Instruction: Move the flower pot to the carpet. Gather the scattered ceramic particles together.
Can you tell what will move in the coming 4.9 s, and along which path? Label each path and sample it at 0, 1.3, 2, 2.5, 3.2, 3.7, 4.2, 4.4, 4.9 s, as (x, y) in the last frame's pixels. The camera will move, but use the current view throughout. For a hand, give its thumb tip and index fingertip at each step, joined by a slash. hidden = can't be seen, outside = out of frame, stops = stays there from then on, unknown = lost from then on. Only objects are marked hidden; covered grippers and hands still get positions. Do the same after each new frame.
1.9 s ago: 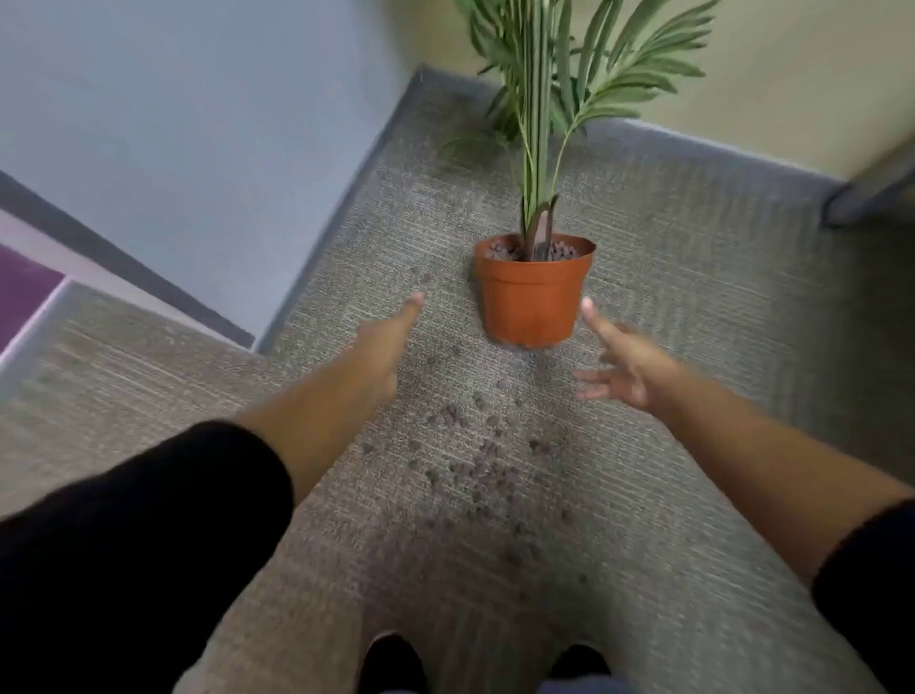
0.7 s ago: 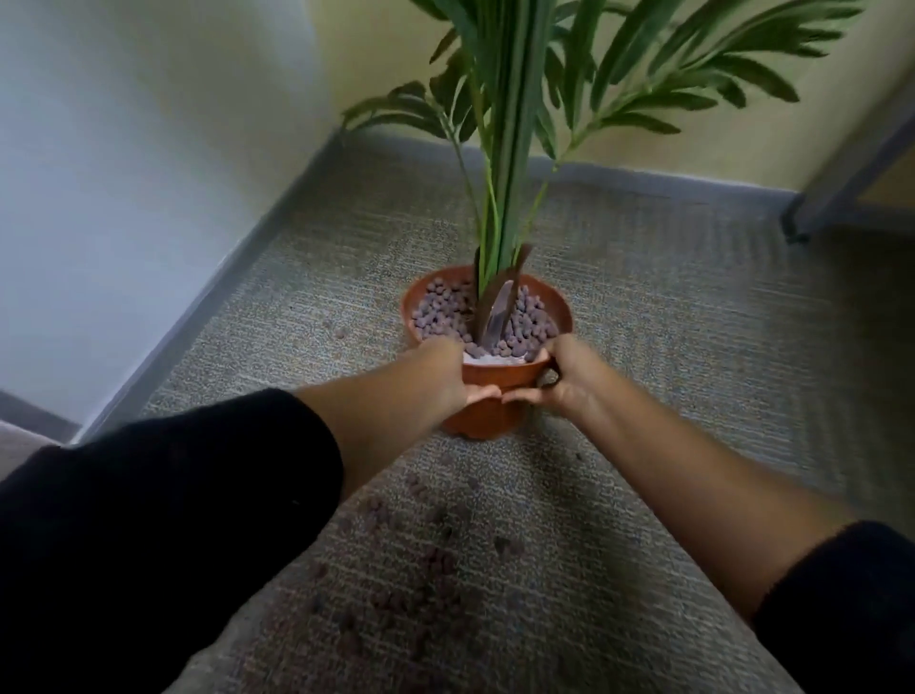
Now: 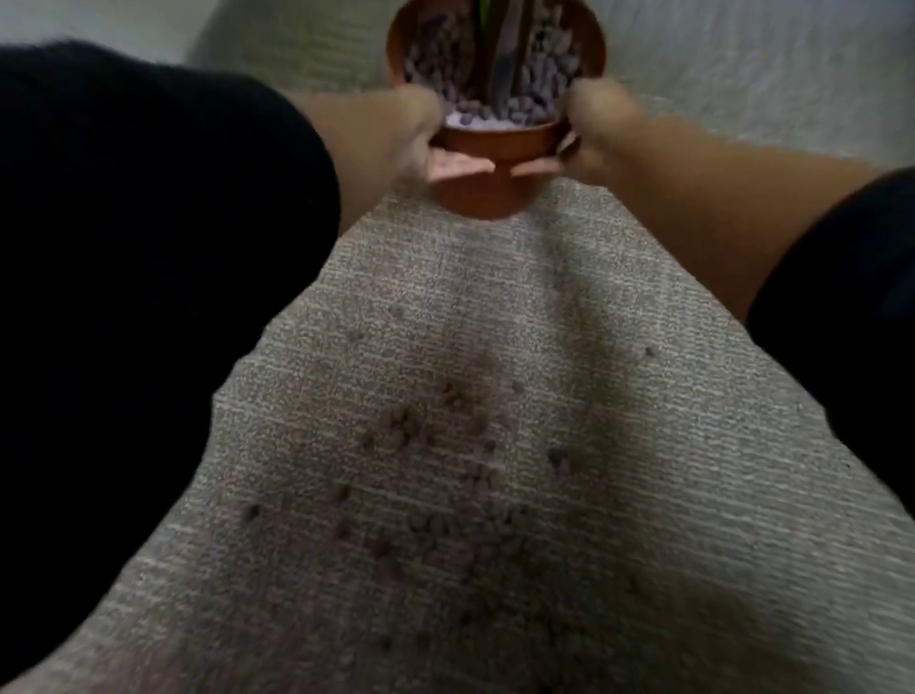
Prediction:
brown ceramic particles: (450, 479) (456, 478) (416, 419) (411, 415) (417, 415) (414, 406) (410, 416) (379, 418) (413, 407)
left hand: (448, 118)/(475, 150) (457, 680)/(499, 629) outside/(517, 652) (460, 643)/(483, 583) (465, 659)/(494, 595) (429, 516)/(433, 449) (312, 453)/(328, 432) (240, 499)/(244, 448) (253, 468)/(247, 477)
right hand: (547, 89)/(525, 94) (584, 625)/(540, 574) (554, 670)/(504, 612) (502, 610)/(471, 571) outside (481, 516)/(453, 458) (457, 484)/(425, 447) (425, 440)/(406, 398) (487, 360)/(500, 364)

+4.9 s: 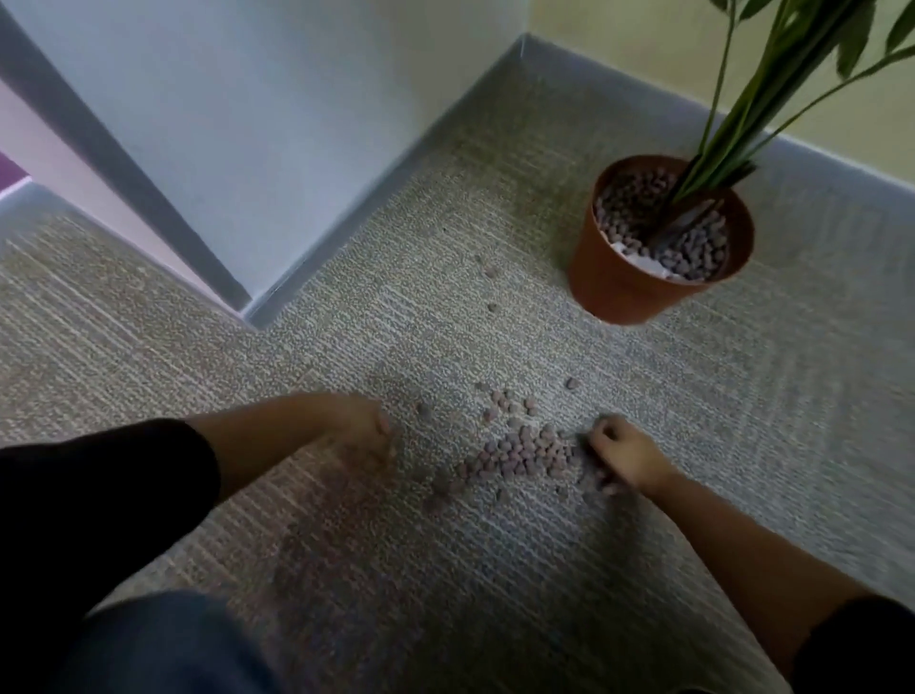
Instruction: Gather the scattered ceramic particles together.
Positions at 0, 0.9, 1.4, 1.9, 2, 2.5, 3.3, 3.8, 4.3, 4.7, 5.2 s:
brown ceramic particles: (518, 455) (518, 459) (518, 459) (518, 459) (518, 459) (497, 464) (509, 448) (505, 437) (501, 447) stops
left hand: (387, 459)/(383, 464) (423, 424)/(379, 343) (424, 427)/(381, 346) (425, 426)/(381, 345) (427, 429)/(383, 347) (418, 420)/(378, 344) (481, 433)/(454, 398) (507, 443)/(466, 413) (476, 425)/(435, 381) (470, 415)/(440, 380) (407, 393)/(410, 359)
right hand: (587, 439)/(593, 445) (454, 267)/(463, 237) (481, 303)/(484, 297) (415, 295)/(415, 265) (437, 334)/(430, 301) (526, 474)/(511, 416) (518, 458)/(537, 405) (504, 483)/(521, 427) (608, 355)/(629, 327) (578, 378)/(576, 368) (541, 413)/(544, 401)

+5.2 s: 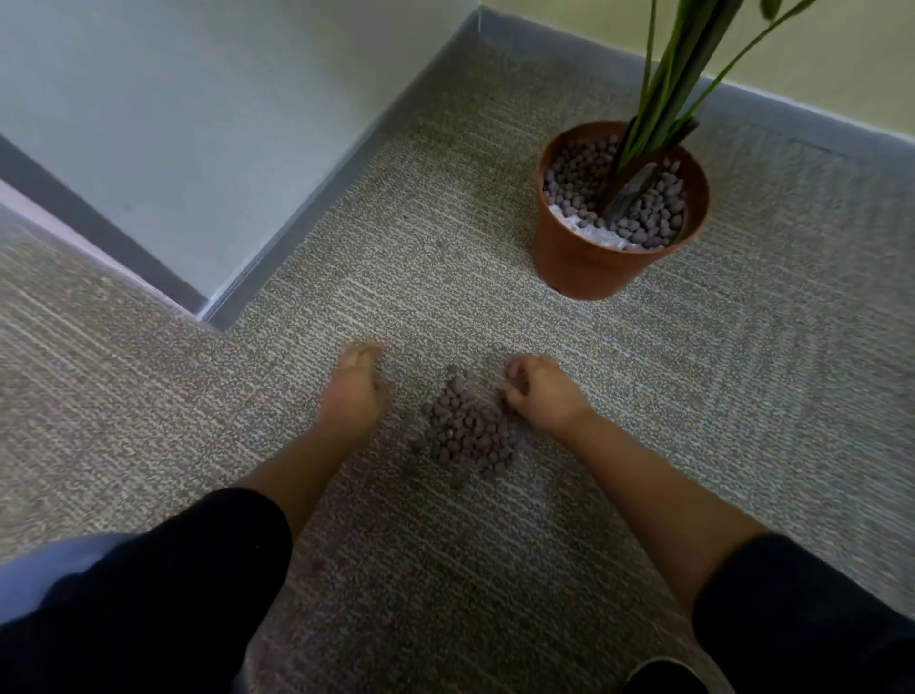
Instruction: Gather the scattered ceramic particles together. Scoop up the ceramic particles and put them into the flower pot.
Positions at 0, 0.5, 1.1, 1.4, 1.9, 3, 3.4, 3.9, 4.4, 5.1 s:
brown ceramic particles: (469, 429) (469, 429) (469, 429) (469, 429) (478, 418) (491, 416) (480, 414) (488, 430) (482, 418) (475, 421)
left hand: (373, 378)/(376, 344) (362, 393)/(367, 365) (163, 687)/outside (89, 693)/outside (231, 537)/(186, 528) (456, 426)/(438, 361) (458, 437)/(451, 382) (471, 401)/(467, 397) (557, 268)/(550, 264) (466, 267)/(471, 253)
right hand: (508, 389)/(513, 377) (386, 583)/(373, 555) (444, 646)/(407, 620) (436, 618)/(401, 589) (439, 496)/(426, 463) (497, 408)/(510, 363) (486, 446)/(492, 388) (498, 410)/(495, 403) (577, 275)/(577, 268) (577, 329)/(581, 329)

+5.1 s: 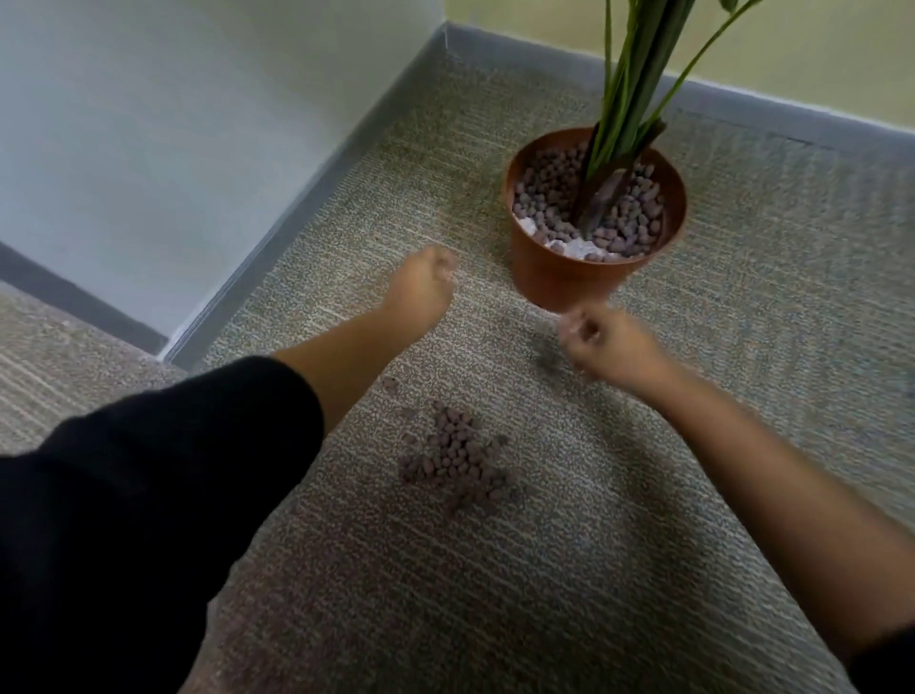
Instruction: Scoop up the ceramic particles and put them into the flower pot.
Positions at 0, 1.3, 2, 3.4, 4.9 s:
brown ceramic particles: (455, 455) (460, 447) (453, 479) (459, 479) (476, 485)
left hand: (436, 290)/(442, 275) (458, 437)/(459, 414) (483, 340)/(489, 333) (451, 485)/(436, 467) (509, 269)/(507, 270)
right hand: (556, 350)/(561, 349) (442, 475)/(457, 413) (519, 334)/(523, 328) (462, 461)/(441, 446) (599, 218)/(567, 220)

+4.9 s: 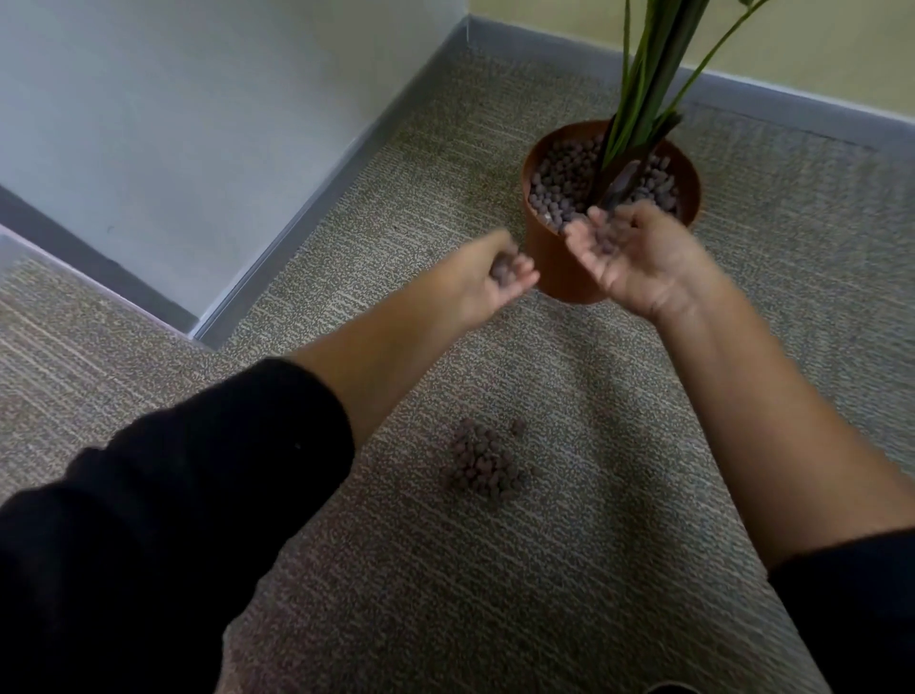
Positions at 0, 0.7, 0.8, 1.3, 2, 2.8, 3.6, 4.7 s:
brown ceramic particles: (483, 461) (480, 461) (483, 460) (488, 447) (487, 457) (490, 466) (475, 442) (483, 487)
left hand: (521, 256)/(518, 257) (466, 430)/(478, 384) (442, 486)/(461, 412) (477, 452)/(483, 415) (497, 352)/(514, 367) (533, 220)/(550, 228) (461, 441)/(470, 410) (517, 257)/(538, 261)
right hand: (610, 209)/(578, 210) (517, 444)/(533, 420) (503, 498)/(517, 424) (485, 465)/(489, 421) (546, 340)/(538, 348) (615, 247)/(592, 268) (467, 455)/(476, 408) (617, 226)/(582, 221)

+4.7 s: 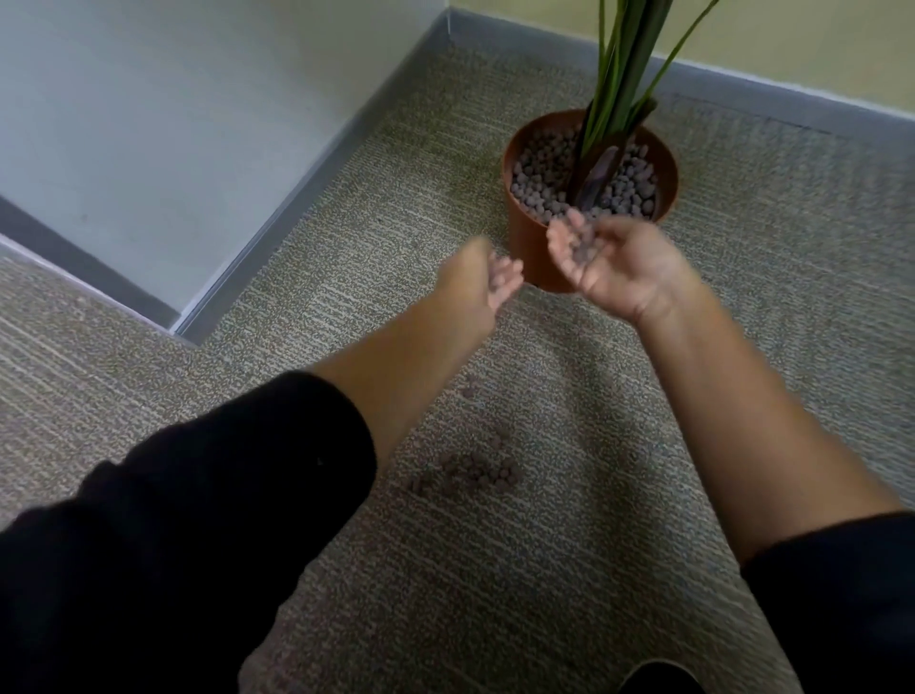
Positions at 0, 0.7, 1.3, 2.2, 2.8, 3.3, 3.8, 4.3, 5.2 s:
brown ceramic particles: (469, 469) (467, 475) (489, 464) (513, 461) (508, 452) (504, 447) (517, 406) (568, 214) (497, 454)
left hand: (500, 243)/(520, 246) (437, 354)/(438, 326) (419, 343)/(430, 330) (448, 406)/(456, 392) (494, 467)/(502, 424) (490, 441)/(488, 454) (489, 370)/(498, 371) (532, 132)/(572, 176) (482, 454)/(485, 412)
right hand: (598, 211)/(563, 207) (481, 353)/(486, 361) (391, 510)/(399, 452) (531, 461)/(543, 416) (497, 478)/(505, 426) (510, 436)/(513, 441) (591, 351)/(587, 359) (616, 172)/(586, 165) (492, 472)/(501, 429)

